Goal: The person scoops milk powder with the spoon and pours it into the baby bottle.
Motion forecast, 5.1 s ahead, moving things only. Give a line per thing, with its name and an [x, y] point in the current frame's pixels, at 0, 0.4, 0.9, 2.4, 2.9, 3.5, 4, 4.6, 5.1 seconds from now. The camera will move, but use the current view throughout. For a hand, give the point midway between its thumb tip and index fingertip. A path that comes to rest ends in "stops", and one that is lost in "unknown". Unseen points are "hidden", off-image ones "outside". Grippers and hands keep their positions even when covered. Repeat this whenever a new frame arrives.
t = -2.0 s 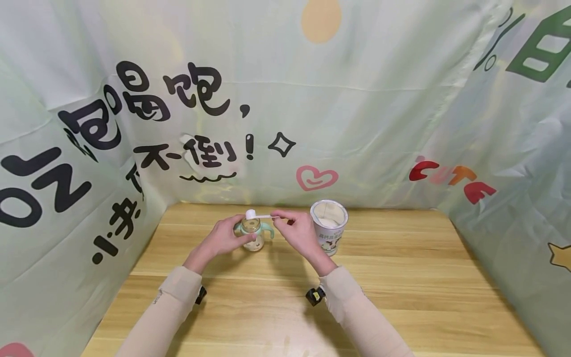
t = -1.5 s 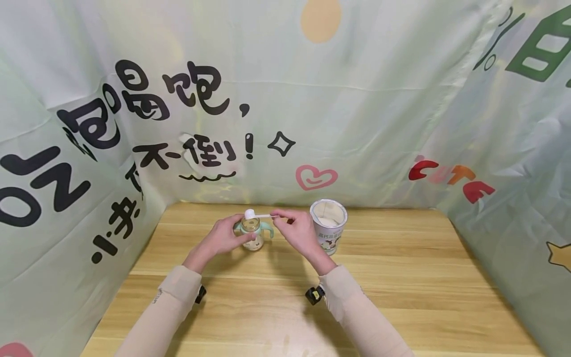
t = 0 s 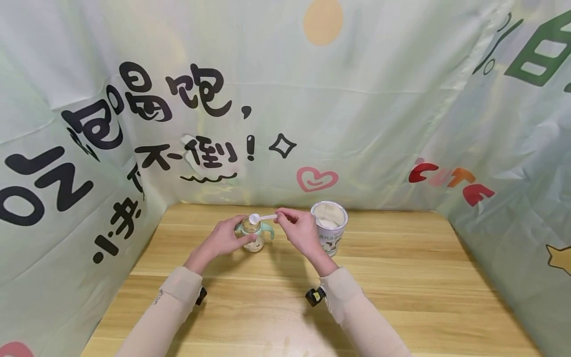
small white plastic scoop: [263, 217] [267, 214] [272, 211] [300, 205] [312, 203] [327, 206] [335, 208] [336, 214] [334, 214]
left hand: [257, 228] [257, 227] [261, 222] [286, 213] [299, 214] [310, 216] [319, 217] [324, 217] [325, 217]
right hand: [280, 214] [284, 211] [290, 208] [322, 202] [333, 201] [349, 204] [357, 207] [354, 212] [348, 213]

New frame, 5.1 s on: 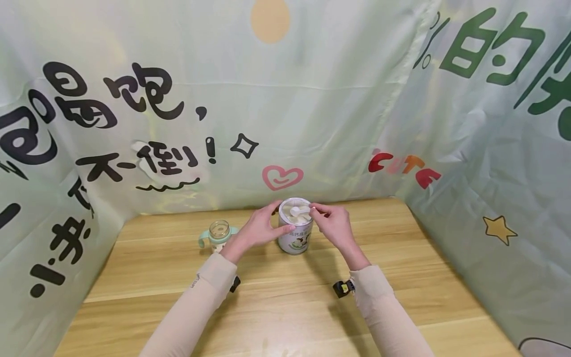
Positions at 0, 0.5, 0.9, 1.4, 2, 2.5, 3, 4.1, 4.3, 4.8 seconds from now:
right hand: [315, 208] [312, 209] [307, 214] [304, 217] [304, 215] [308, 211] [314, 204] [318, 200] stops

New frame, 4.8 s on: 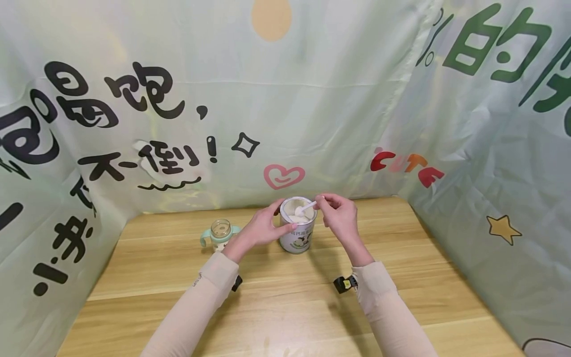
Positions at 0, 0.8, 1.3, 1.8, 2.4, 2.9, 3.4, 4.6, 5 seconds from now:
small white plastic scoop: [305, 207] [305, 203] [298, 200] [289, 200] [269, 201] [255, 204] [244, 209] [230, 218] [228, 218]
left hand: [295, 212] [291, 212] [285, 210] [271, 208] [253, 214] [242, 218] [233, 223] [226, 230] [225, 229]
right hand: [322, 198] [321, 194] [315, 191] [305, 191] [285, 191] [270, 195] [257, 200] [242, 212] [241, 213]

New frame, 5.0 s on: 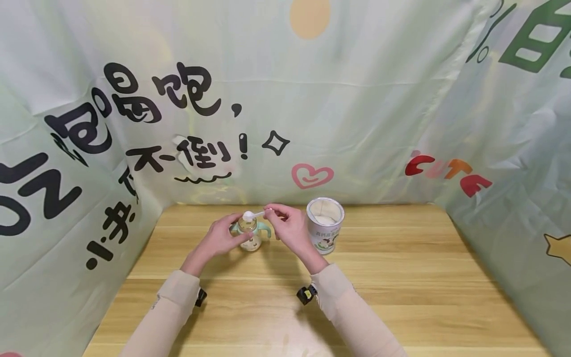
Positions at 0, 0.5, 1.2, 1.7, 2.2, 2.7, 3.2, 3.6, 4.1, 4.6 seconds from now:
right hand: [268, 211] [268, 214] [268, 215] [269, 215] [273, 218] [275, 219] [274, 217] [274, 216] [274, 220] [276, 222]

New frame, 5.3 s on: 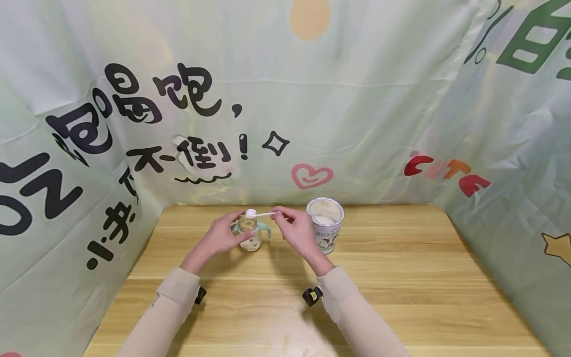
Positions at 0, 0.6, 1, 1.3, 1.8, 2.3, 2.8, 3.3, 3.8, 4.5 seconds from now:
small white plastic scoop: [260, 214] [276, 204] [289, 202] [300, 200] [316, 198] [328, 200] [335, 204] [333, 209] [332, 211] [328, 211]
left hand: [254, 221] [264, 213] [271, 212] [277, 210] [293, 209] [308, 211] [317, 214] stops
right hand: [278, 213] [296, 202] [310, 199] [320, 197] [339, 196] [351, 198] [358, 203] [354, 207] [351, 206] [341, 211]

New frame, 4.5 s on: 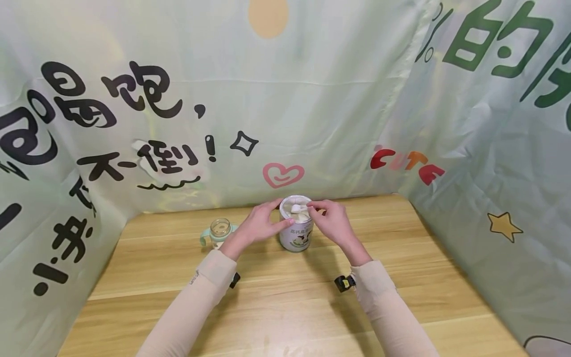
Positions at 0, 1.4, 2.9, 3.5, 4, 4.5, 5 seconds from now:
small white plastic scoop: [301, 208] [297, 217] [303, 208] [303, 208] [304, 203] [304, 199] [296, 195]
right hand: [313, 207] [305, 212] [317, 197] [316, 196] [319, 194] [320, 190] [312, 187]

